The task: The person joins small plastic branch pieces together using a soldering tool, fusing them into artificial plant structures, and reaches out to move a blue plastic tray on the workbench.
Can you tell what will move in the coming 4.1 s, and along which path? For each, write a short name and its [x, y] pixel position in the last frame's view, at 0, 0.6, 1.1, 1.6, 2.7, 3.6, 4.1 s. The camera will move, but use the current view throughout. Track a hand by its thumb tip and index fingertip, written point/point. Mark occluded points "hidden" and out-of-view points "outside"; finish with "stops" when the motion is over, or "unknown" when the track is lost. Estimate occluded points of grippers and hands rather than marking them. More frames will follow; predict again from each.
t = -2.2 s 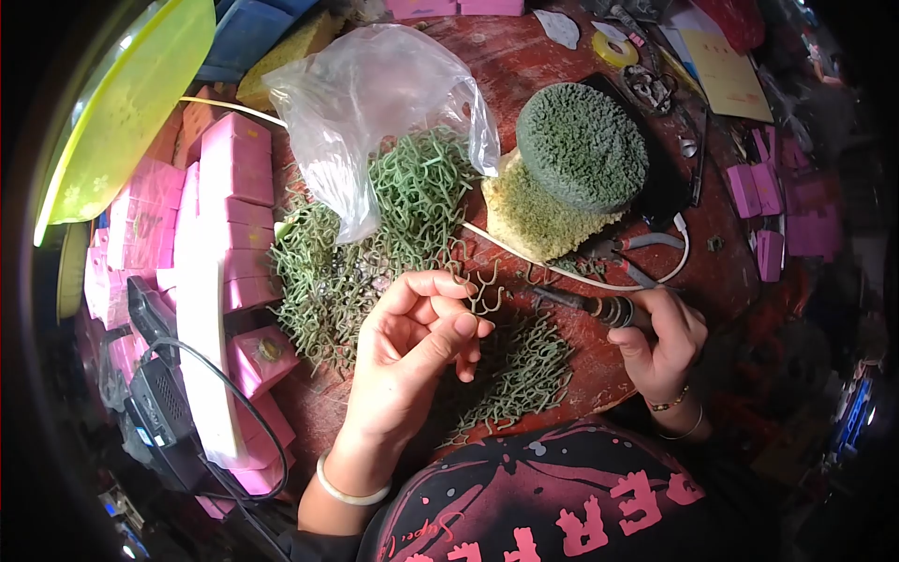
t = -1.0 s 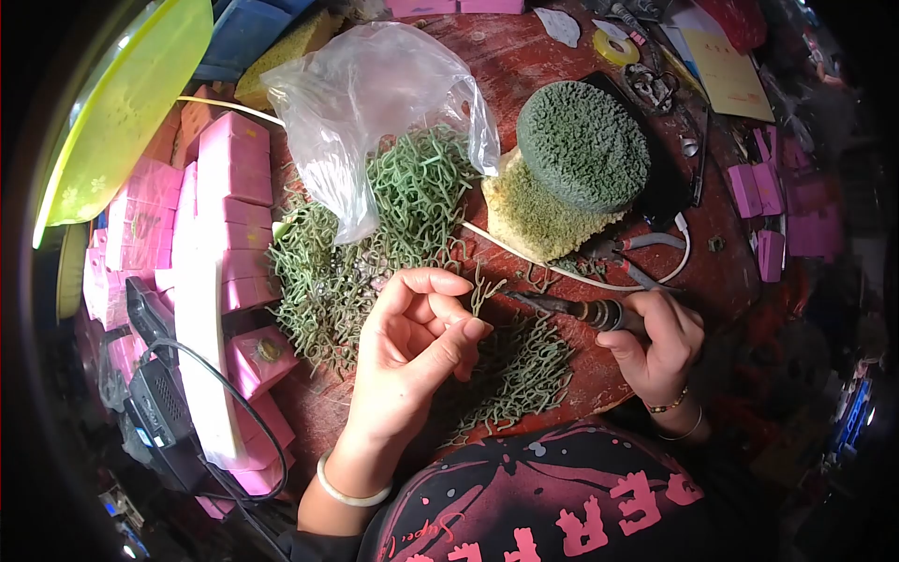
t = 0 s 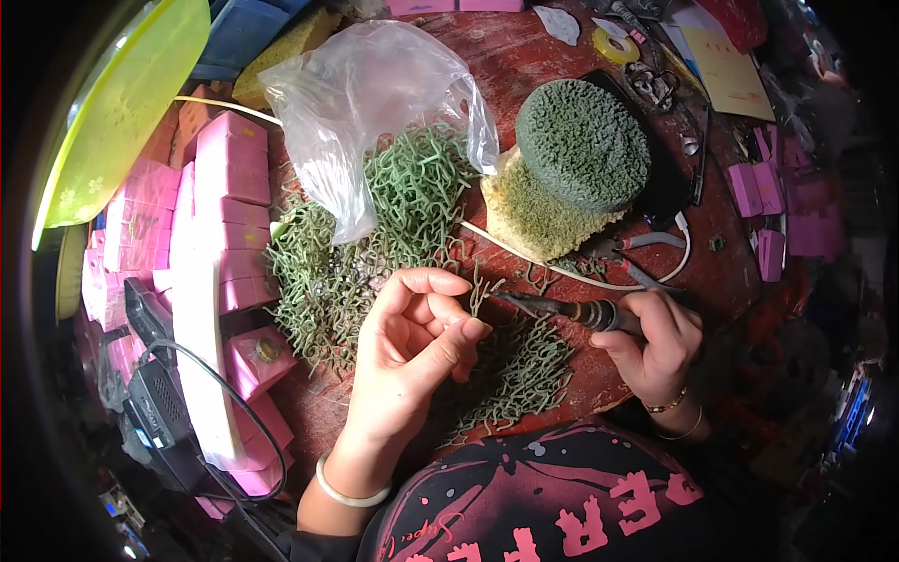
soldering iron: [590, 313] [617, 299] [593, 311] [593, 311] [630, 266] [631, 269] [633, 275]
right hand: [585, 341]/[628, 311] [604, 324]/[645, 304] [581, 336]/[627, 309] [583, 335]/[626, 306] [622, 294]/[663, 284] [621, 292]/[660, 284] [636, 299]/[675, 293]

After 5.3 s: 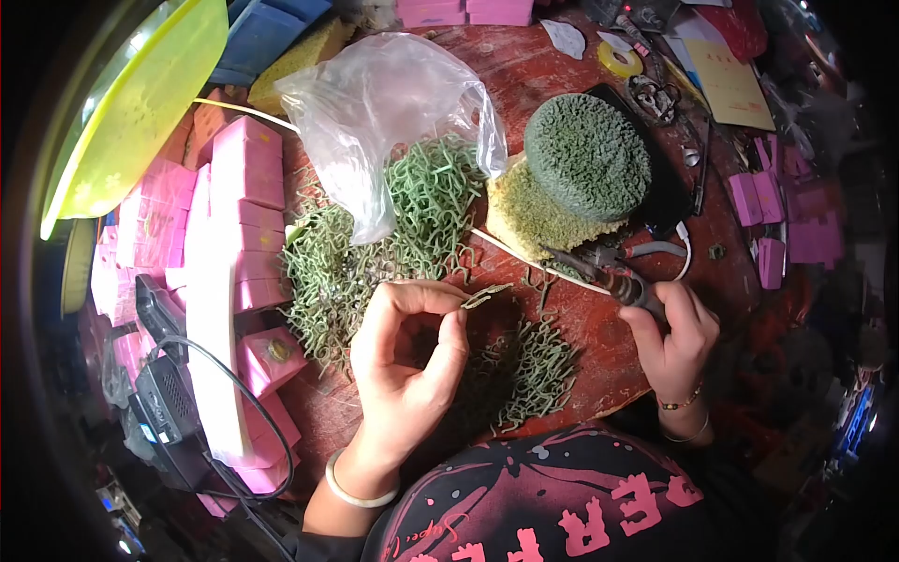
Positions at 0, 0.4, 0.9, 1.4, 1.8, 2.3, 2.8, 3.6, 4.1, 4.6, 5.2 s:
soldering iron: [620, 284] [608, 306] [602, 309] [599, 309] [616, 307] [626, 285] [617, 312] [610, 304] [613, 307] [609, 304] [621, 288]
small green plastic branch: [483, 295] [485, 295] [485, 294] [483, 293] [483, 293] [480, 283] [486, 288] [489, 286] [499, 292] [506, 297] hidden
left hand: [457, 319]/[449, 305] [459, 314]/[448, 308] [460, 316]/[446, 302] [459, 312]/[445, 306] [461, 312]/[446, 304] [459, 308]/[451, 307] [467, 312]/[453, 312] [467, 318]/[454, 312] [473, 316]/[461, 318] [479, 323]/[467, 318] [462, 330]/[447, 320]
right hand: [611, 305]/[653, 297] [597, 333]/[634, 308] [599, 335]/[629, 307] [596, 336]/[628, 307] [603, 329]/[639, 308] [621, 304]/[657, 296] [605, 333]/[642, 306] [599, 326]/[639, 307] [601, 330]/[637, 308] [599, 330]/[635, 306] [613, 314]/[646, 299]

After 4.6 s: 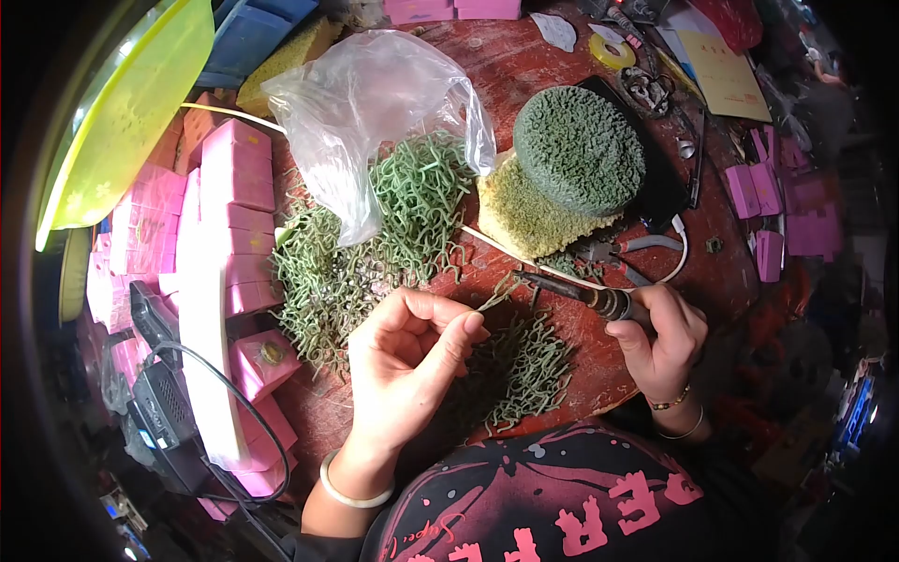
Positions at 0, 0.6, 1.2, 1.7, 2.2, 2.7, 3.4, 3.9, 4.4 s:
soldering iron: [604, 301] [615, 285] [609, 286] [608, 284] [630, 268] [626, 267] [621, 298] [592, 320] hidden
small green plastic branch: hidden hidden hidden hidden [468, 306] [468, 289] [473, 282] [473, 283] [479, 288]
left hand: [470, 323]/[458, 317] [452, 330]/[437, 320] [409, 288]/[379, 275] [435, 340]/[428, 329] [429, 316]/[413, 316] [457, 323]/[433, 313] [458, 325]/[451, 284] stops
right hand: [593, 327]/[630, 302] [608, 311]/[642, 295] [601, 312]/[640, 297] [600, 309]/[636, 295] [625, 292]/[661, 288] [624, 289]/[658, 286] [607, 320]/[647, 302] [580, 347]/[624, 314] unknown

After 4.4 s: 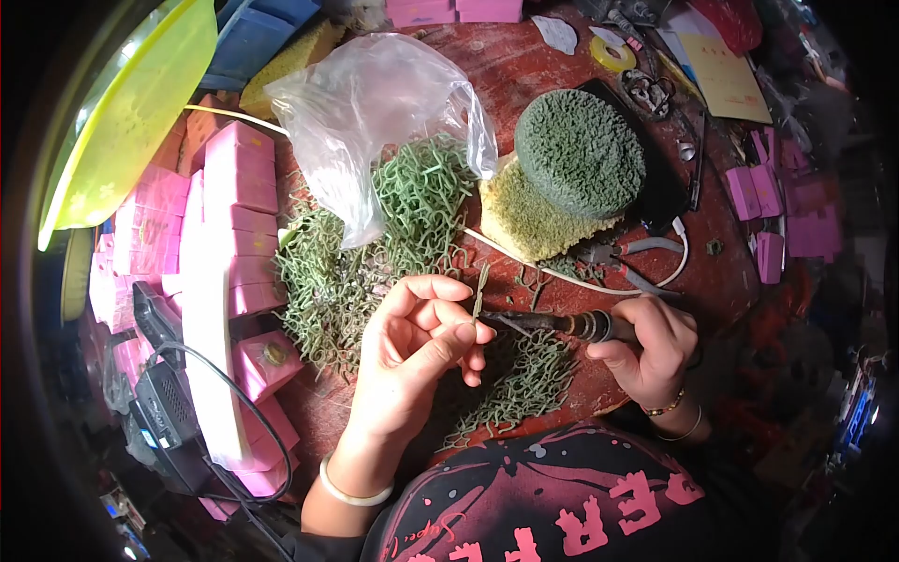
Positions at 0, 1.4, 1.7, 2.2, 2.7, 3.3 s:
soldering iron: hidden [576, 324] [615, 268] [577, 325] [571, 323] [601, 313]

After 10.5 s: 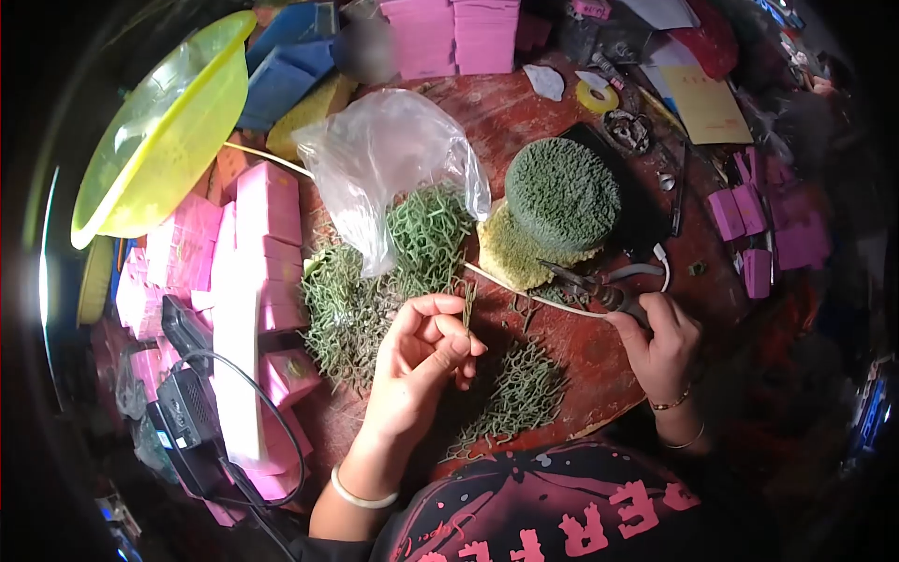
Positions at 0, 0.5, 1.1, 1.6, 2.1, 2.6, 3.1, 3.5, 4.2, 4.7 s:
soldering iron: [607, 294] [573, 333] [564, 334] [594, 319] [592, 319] [587, 314] [601, 317] [585, 326] [575, 326] [574, 327]
left hand: [464, 339]/[457, 304] [466, 338]/[458, 301] [467, 336]/[458, 301] [468, 340]/[459, 301] [472, 344]/[456, 298] [474, 350]/[458, 298] stops
right hand: [610, 314]/[641, 308] [567, 355]/[601, 325] [557, 355]/[597, 331] [579, 344]/[618, 322] [584, 339]/[620, 319] [577, 336]/[616, 317] [586, 336]/[624, 317] [573, 346]/[611, 322] [570, 349]/[608, 323] [564, 348]/[605, 324]

